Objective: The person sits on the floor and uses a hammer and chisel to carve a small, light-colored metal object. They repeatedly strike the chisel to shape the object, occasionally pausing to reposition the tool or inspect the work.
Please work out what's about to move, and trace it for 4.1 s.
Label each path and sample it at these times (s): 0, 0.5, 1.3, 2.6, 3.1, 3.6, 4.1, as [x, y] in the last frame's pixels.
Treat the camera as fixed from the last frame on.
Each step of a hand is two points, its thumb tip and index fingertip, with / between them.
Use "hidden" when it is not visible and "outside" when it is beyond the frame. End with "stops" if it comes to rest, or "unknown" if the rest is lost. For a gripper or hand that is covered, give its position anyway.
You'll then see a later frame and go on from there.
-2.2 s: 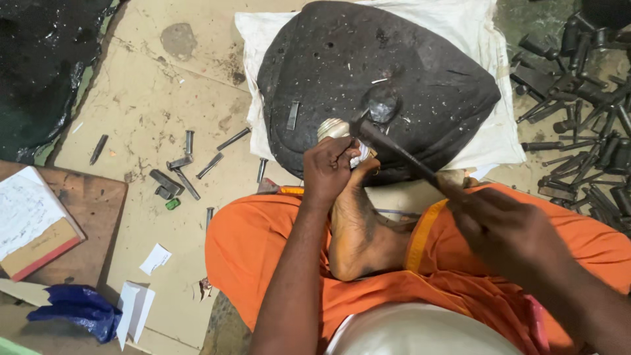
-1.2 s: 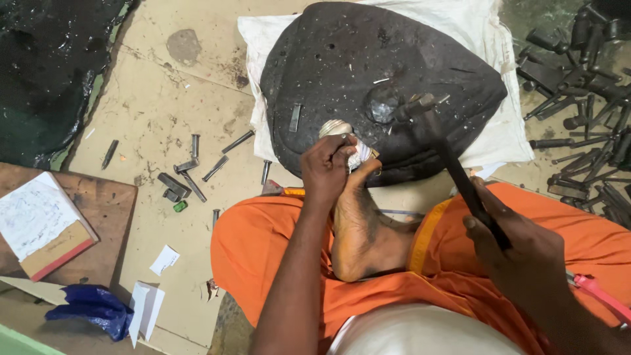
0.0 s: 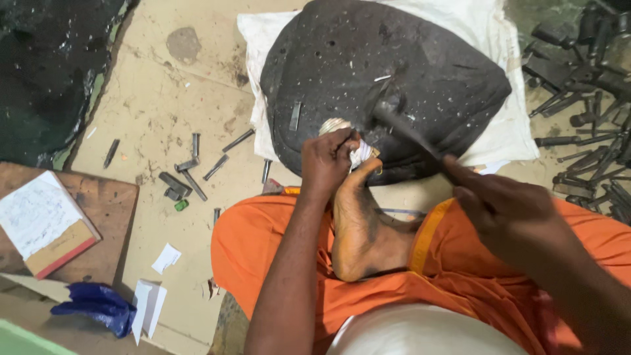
dark-handled metal hammer: [422, 144] [472, 101] [404, 155] [428, 146] [529, 92] [470, 120] [406, 147]
right hand: [457, 192]/[454, 159] [486, 189]/[482, 166] [460, 206]/[455, 183] [460, 204]/[460, 168] [510, 193]/[519, 148] [477, 196]/[475, 179] [449, 206]/[440, 174]

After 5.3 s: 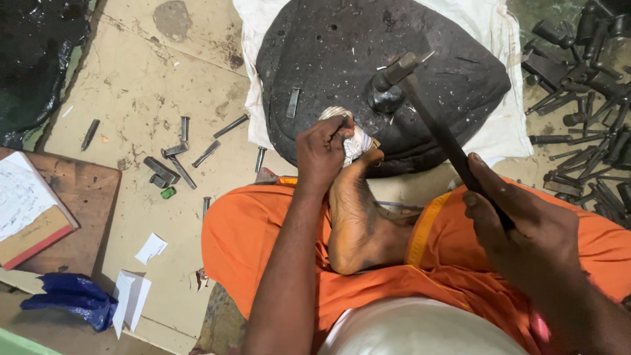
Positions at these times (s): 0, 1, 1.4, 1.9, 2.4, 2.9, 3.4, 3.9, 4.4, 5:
dark-handled metal hammer: [440, 133] [434, 127] [467, 120] [466, 123] [458, 116] [590, 95] [435, 137] [428, 138] [439, 134] [466, 95]
right hand: [478, 202]/[479, 162] [468, 189]/[467, 156] [500, 187]/[498, 146] [498, 192]/[498, 152] [497, 189]/[495, 146] [555, 181]/[535, 183] [470, 205]/[462, 171] [469, 196]/[463, 164] [474, 198]/[478, 161] [510, 193]/[522, 152]

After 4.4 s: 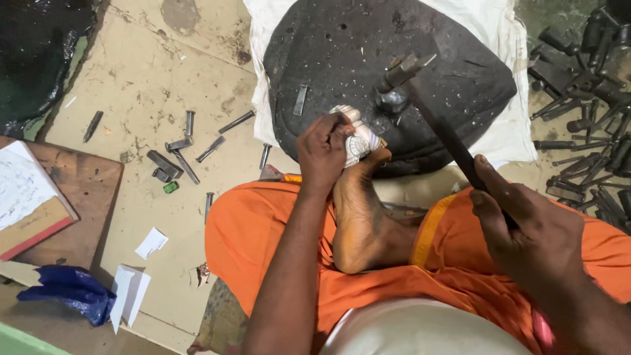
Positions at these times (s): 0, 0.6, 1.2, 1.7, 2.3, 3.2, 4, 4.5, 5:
dark-handled metal hammer: [446, 136] [475, 98] [517, 100] [407, 148] [478, 126] [471, 117] [435, 149] [426, 158] [462, 211]
thin steel chisel: [335, 125] [346, 124] [346, 126] [348, 128] [320, 116] [361, 118] [367, 122] [365, 126] [281, 116]
left hand: [341, 124]/[341, 119] [352, 126]/[352, 117] [348, 127]/[351, 117] [348, 131]/[351, 120] [331, 120]/[335, 115] [362, 123]/[365, 121] [371, 134]/[366, 124] [370, 136]/[371, 123] [286, 117]/[285, 107]
right hand: [479, 201]/[484, 164] [516, 196]/[528, 156] [517, 183]/[518, 147] [464, 199]/[460, 190] [501, 198]/[512, 164] [511, 209]/[514, 184] [475, 217]/[480, 183] [474, 222]/[480, 192] [482, 247]/[473, 229]

